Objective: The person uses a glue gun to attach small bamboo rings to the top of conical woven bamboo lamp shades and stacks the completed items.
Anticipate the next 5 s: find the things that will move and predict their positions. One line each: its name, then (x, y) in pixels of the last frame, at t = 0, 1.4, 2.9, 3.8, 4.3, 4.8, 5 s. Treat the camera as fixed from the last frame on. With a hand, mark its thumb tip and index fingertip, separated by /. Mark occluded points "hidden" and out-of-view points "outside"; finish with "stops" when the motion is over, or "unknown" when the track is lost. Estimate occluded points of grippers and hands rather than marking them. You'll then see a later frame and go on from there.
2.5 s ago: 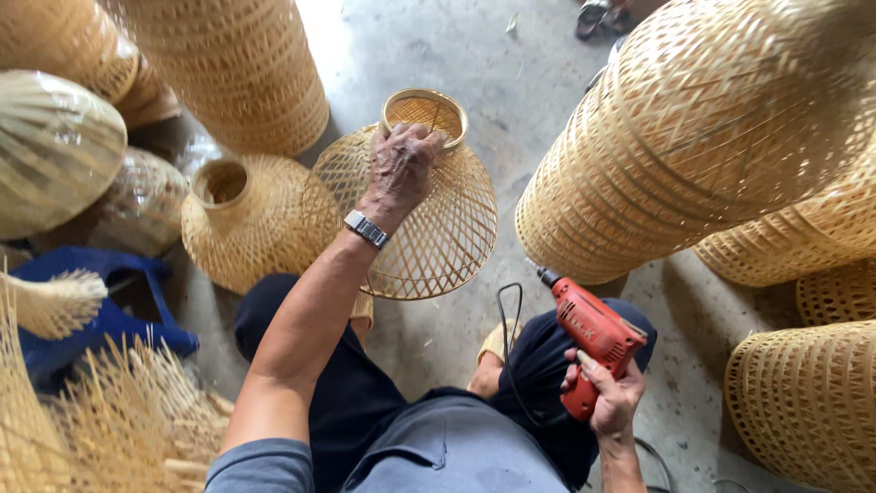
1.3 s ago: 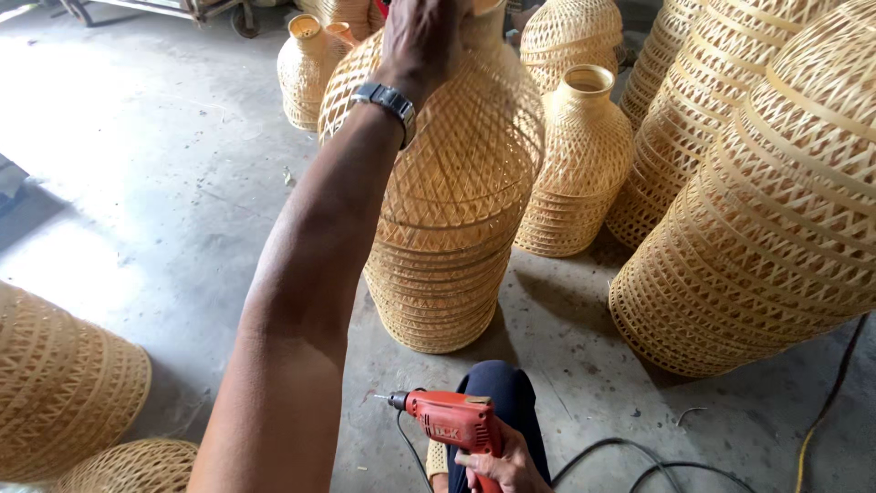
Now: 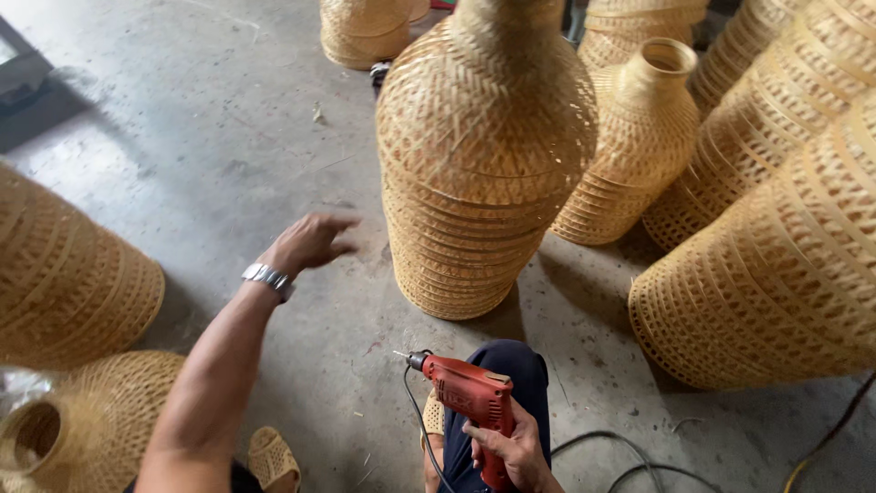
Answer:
red electric drill: (469, 393) (471, 373) (420, 380) (415, 387) (404, 374) (397, 365) (399, 367)
conical woven bamboo lamp shade: (93, 422) (125, 429) (305, 416) (312, 397) (286, 404) (294, 413) (297, 416)
left hand: (358, 244)/(354, 210) (132, 418)/(130, 418) (303, 376)/(300, 360) (316, 357)/(310, 352) (316, 354)/(311, 345) (330, 362)/(331, 349) (326, 370)/(330, 354)
right hand: (473, 429)/(472, 397) (480, 411)/(477, 378) (421, 427)/(413, 394) (417, 425)/(416, 400) (410, 420)/(409, 391) (405, 409)/(401, 379) (406, 411)/(404, 380)

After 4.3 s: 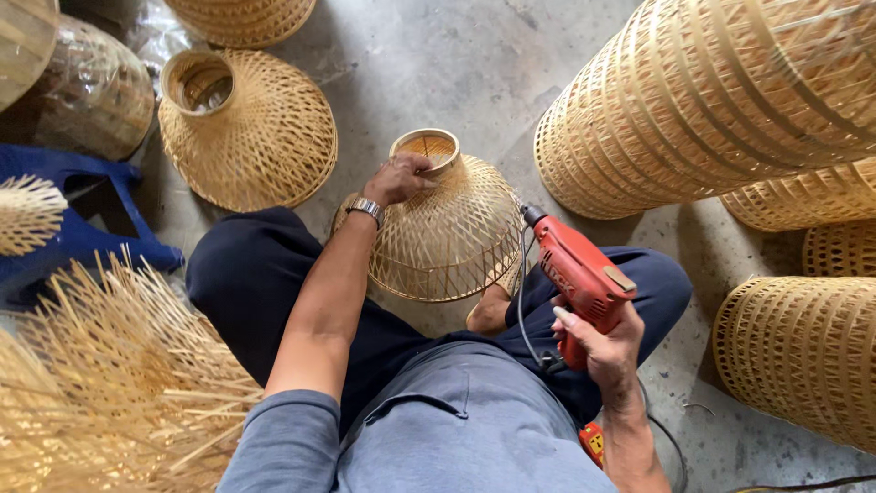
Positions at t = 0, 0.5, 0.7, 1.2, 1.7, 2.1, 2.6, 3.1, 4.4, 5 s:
red electric drill: (580, 271) (590, 262) (587, 263) (602, 267) (600, 273) (553, 274) (542, 263) (543, 263) (506, 249) (500, 250)
conical woven bamboo lamp shade: (438, 226) (439, 239) (444, 246) (448, 237) (451, 238) (445, 238) (445, 228) (448, 214) (453, 239) (453, 239)
left hand: (437, 186)/(432, 174) (444, 202)/(446, 189) (439, 207)/(446, 194) (445, 201)/(433, 197) (450, 197)/(430, 197) (448, 196)/(439, 200) (431, 169)/(428, 167) (436, 171)/(433, 169) (445, 180)/(440, 178) (446, 181)/(440, 181)
right hand: (565, 315)/(574, 288) (574, 305)/(584, 276) (571, 306)/(583, 278) (584, 309)/(598, 278) (584, 318)/(596, 286) (541, 320)/(561, 282) (531, 305)/(547, 275) (530, 306)/(546, 275) (496, 286)/(519, 248) (491, 282)/(515, 246)

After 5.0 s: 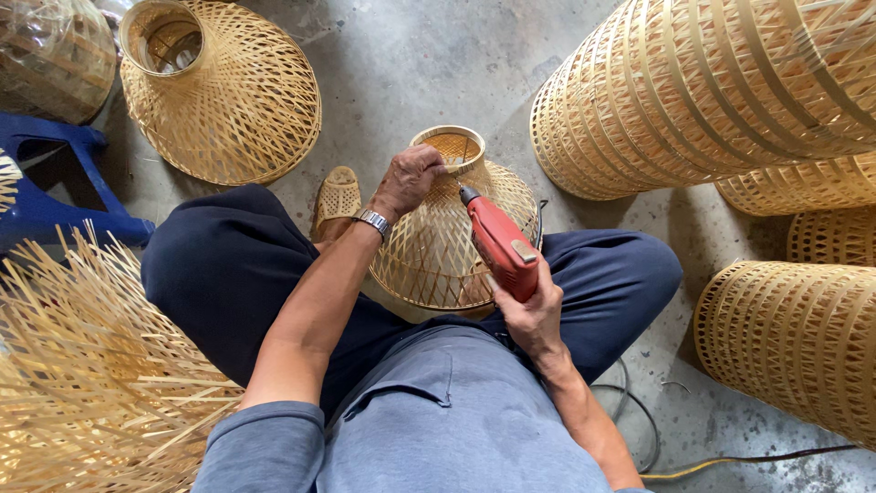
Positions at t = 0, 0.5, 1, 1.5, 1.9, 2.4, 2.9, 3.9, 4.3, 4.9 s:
red electric drill: (502, 246) (490, 241) (515, 249) (509, 245) (502, 243) (558, 260) (562, 261) (531, 259) (516, 255) (506, 249)
left hand: (444, 167)/(437, 167) (445, 167)/(436, 168) (447, 169)/(431, 170) (446, 167)/(431, 168) (445, 167)/(430, 169) (457, 171)/(436, 175) (462, 168)/(454, 160) (449, 180)/(445, 175) (439, 172)/(432, 170) (439, 172)/(432, 170)
right hand: (491, 279)/(518, 243) (482, 275)/(510, 236) (503, 286)/(525, 252) (498, 280)/(522, 244) (489, 272)/(514, 237) (539, 299)/(552, 278) (544, 300)/(556, 282) (518, 299)/(537, 266) (504, 291)/(528, 255) (495, 285)/(519, 247)

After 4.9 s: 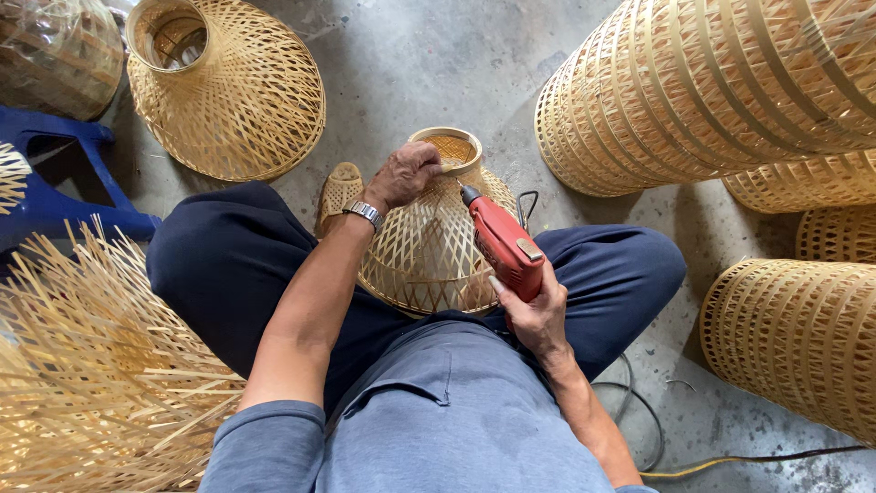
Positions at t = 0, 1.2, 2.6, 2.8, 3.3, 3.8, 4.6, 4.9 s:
red electric drill: (506, 245) (518, 244) (545, 257) (561, 257) (561, 257) (551, 258) (520, 252) (507, 250)
conical woven bamboo lamp shade: (437, 233) (435, 228) (435, 232) (434, 233) (447, 215) (441, 227) stops
left hand: (440, 169)/(433, 166) (441, 168)/(433, 165) (454, 171)/(435, 173) (468, 187)/(439, 180) (450, 194)/(457, 183) (458, 192)/(452, 184) (446, 178)/(446, 176) (442, 173)/(438, 171)
right hand: (495, 282)/(520, 243) (506, 280)/(526, 246) (527, 294)/(543, 271) (540, 294)/(551, 277) (542, 294)/(554, 275) (533, 293)/(545, 274) (507, 289)/(526, 254) (496, 287)/(521, 248)

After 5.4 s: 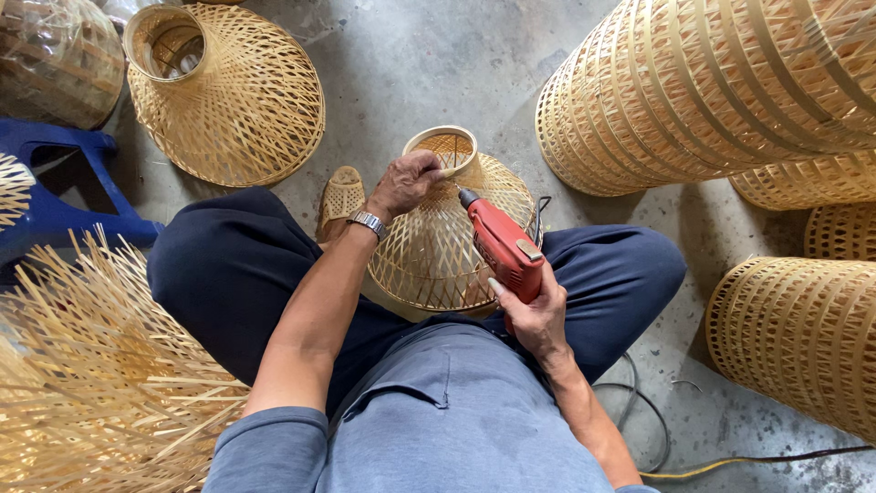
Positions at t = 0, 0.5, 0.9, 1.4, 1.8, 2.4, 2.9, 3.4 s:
red electric drill: (506, 248) (496, 241) (519, 249) (516, 247) (512, 246) (532, 255) (563, 260) (574, 264)
conical woven bamboo lamp shade: (445, 227) (445, 225) (443, 223) (444, 225) (444, 224) (448, 221) (445, 221) (411, 170)
left hand: (443, 174)/(435, 173) (442, 175)/(433, 175) (439, 171)/(432, 170) (437, 175)/(431, 172) (438, 174)/(431, 173) (438, 174)/(429, 176) (455, 183)/(443, 174) (483, 129)/(471, 121)
right hand: (495, 284)/(519, 245) (487, 275)/(512, 238) (506, 286)/(523, 257) (505, 284)/(518, 258) (499, 280)/(518, 249) (516, 291)/(531, 265) (546, 292)/(555, 273) (560, 296)/(564, 280)

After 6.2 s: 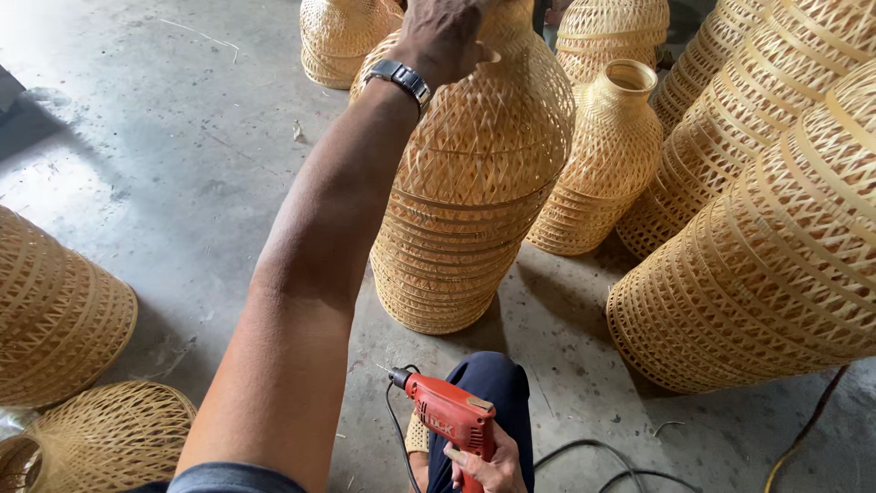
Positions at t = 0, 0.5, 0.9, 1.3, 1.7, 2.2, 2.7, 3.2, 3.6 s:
red electric drill: (452, 414) (447, 417) (415, 416) (393, 423) (390, 422) (393, 423) (400, 421) (413, 400) (402, 396)
conical woven bamboo lamp shade: (99, 441) (99, 441) (80, 476) (76, 480) outside (119, 486) (114, 487) (79, 419) (206, 393)
left hand: (495, 53)/(486, 4) (269, 246)/(273, 207) (83, 474)/(39, 454) (94, 481)/(60, 450) (120, 488)/(105, 479) (126, 492)/(117, 480) (104, 473)/(101, 481) (56, 385)/(55, 385) (226, 358)/(235, 363)
right hand: (456, 453)/(455, 410) (445, 454)/(447, 424) (419, 453)/(416, 434) (398, 459)/(397, 437) (395, 463)/(395, 432) (397, 462)/(397, 432) (402, 461)/(404, 431) (420, 440)/(417, 416) (404, 436)/(404, 394)

